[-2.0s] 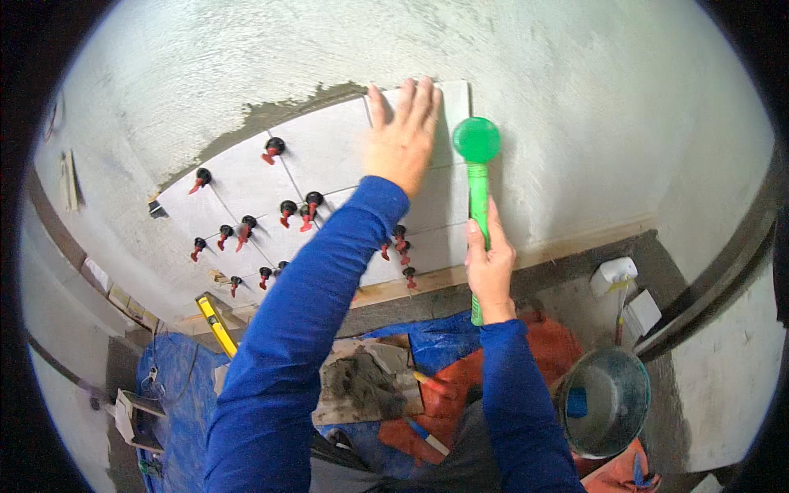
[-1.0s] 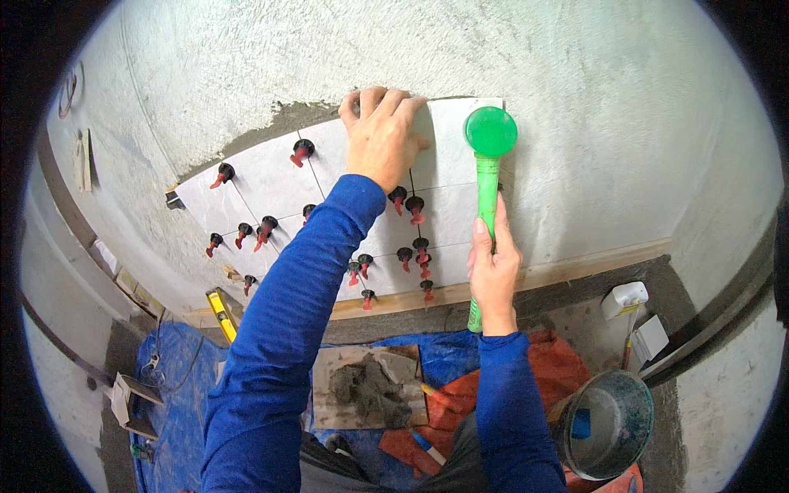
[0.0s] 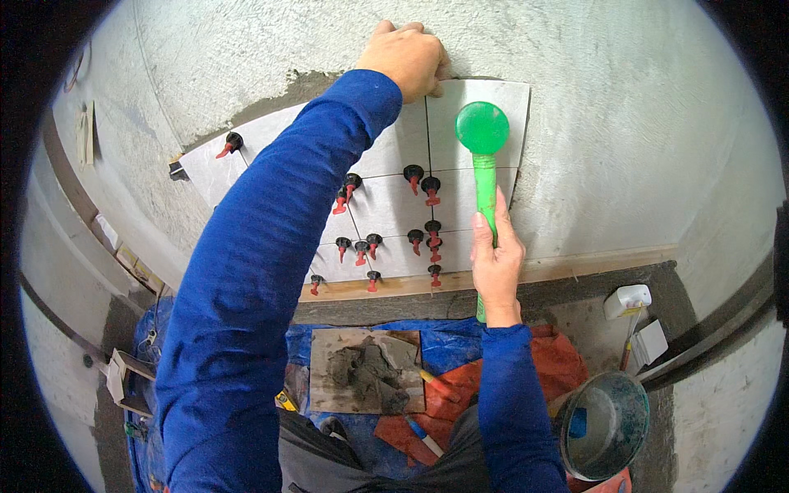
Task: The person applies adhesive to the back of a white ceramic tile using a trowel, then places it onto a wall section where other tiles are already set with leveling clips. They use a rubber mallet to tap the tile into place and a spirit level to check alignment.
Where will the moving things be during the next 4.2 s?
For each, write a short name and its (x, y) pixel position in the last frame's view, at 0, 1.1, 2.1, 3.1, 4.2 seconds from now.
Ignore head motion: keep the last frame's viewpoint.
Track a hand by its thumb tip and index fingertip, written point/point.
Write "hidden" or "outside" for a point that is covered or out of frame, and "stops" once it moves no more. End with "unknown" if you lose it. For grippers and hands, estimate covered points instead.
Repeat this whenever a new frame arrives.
green rubber mallet: (486, 187) (493, 211) (508, 212) (484, 213) (481, 214)
right hand: (477, 217)/(493, 192) (487, 237)/(502, 213) (495, 236)/(511, 215) (478, 238)/(494, 214) (476, 240)/(493, 216)

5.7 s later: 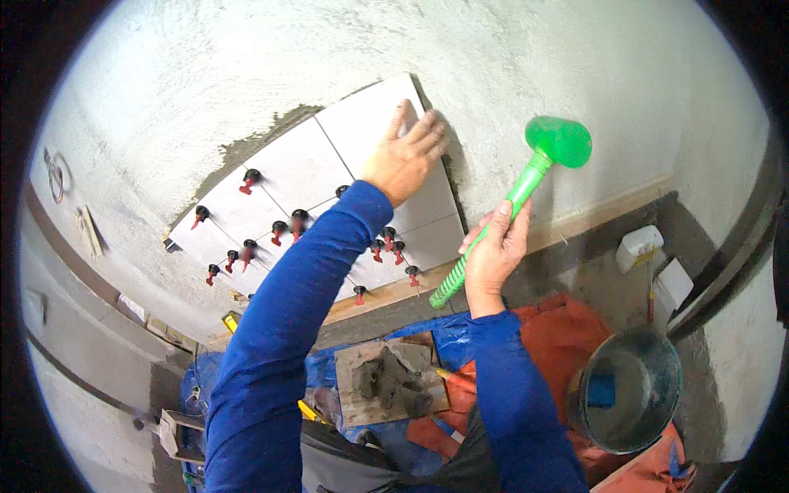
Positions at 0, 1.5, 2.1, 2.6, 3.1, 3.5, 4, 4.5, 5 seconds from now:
green rubber mallet: (520, 192) (606, 206) (644, 348) (631, 379) (635, 371) stops
left hand: (424, 160)/(444, 139) outside/(391, 446) (342, 400)/(340, 397) (291, 392)/(290, 388) (331, 378)/(348, 377) (328, 385)/(347, 380) (370, 367)/(384, 361) (611, 386)/(608, 383) (612, 395)/(611, 390)
right hand: (505, 203)/(524, 190) (585, 228)/(608, 200) (624, 374)/(650, 355) (649, 367)/(670, 349) (566, 311)/(582, 274) (448, 337)/(446, 312) (647, 350)/(652, 342) (627, 386)/(634, 378) (619, 396)/(621, 395)

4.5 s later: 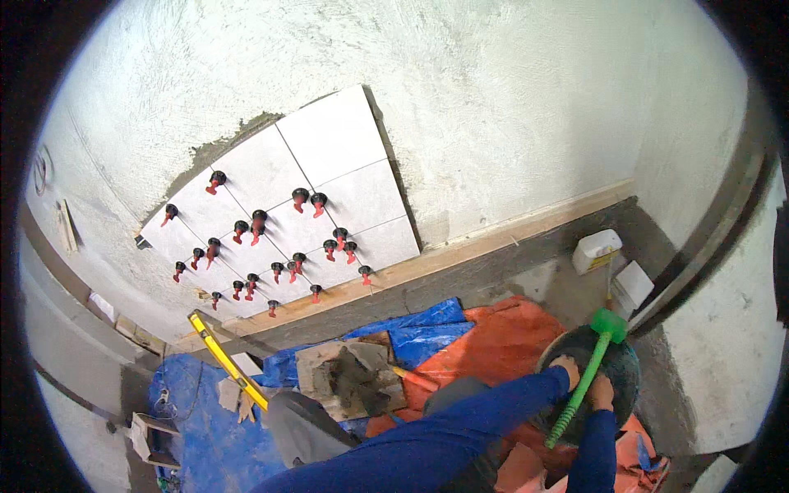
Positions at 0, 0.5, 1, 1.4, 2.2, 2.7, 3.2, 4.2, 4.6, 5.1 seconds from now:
yellow spirit level: (229, 364) (229, 364) (229, 364) (229, 364) (243, 369) (241, 343) (258, 352) (553, 263) (565, 250) (509, 274)
left hand: (568, 383)/(566, 380) (573, 393)/(571, 388) (571, 392)/(570, 386) (578, 387)/(574, 379) (310, 426)/(305, 430) (275, 390)/(261, 390) (307, 403)/(293, 396) (319, 451)/(318, 451) (295, 423)/(298, 423) (293, 414)/(293, 407)
right hand: (587, 383)/(594, 376) (580, 393)/(583, 393) (586, 385)/(592, 386) (590, 380)/(596, 377) (640, 384)/(653, 377) (500, 250)/(501, 216) (443, 304)/(434, 284) (551, 246)/(553, 235) (564, 244)/(569, 227) (470, 254)/(480, 224)

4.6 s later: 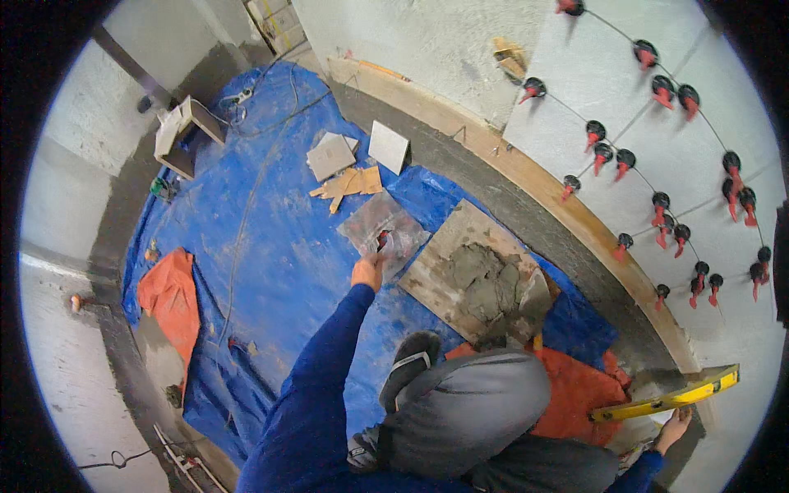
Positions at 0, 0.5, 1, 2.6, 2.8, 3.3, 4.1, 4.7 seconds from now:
clear plastic bag of leveling clips: (383, 232) (385, 230) (376, 238) (341, 313) stops
black and red tile leveling clip: hidden hidden hidden (353, 324) (380, 318) (654, 357) (721, 361) (727, 352)
left hand: (381, 260)/(382, 260) (384, 242)/(390, 234) (379, 250)/(376, 250) (355, 328)/(351, 322) (381, 336)/(378, 306) (644, 371)/(656, 336) (722, 363)/(727, 346) (724, 359)/(730, 340)
right hand: (679, 409)/(691, 405) (701, 406)/(717, 394) (660, 378)/(682, 357) (652, 417)/(668, 397) (622, 420)/(637, 396) (650, 376)/(650, 365) (712, 377)/(716, 368) (718, 370)/(721, 364)

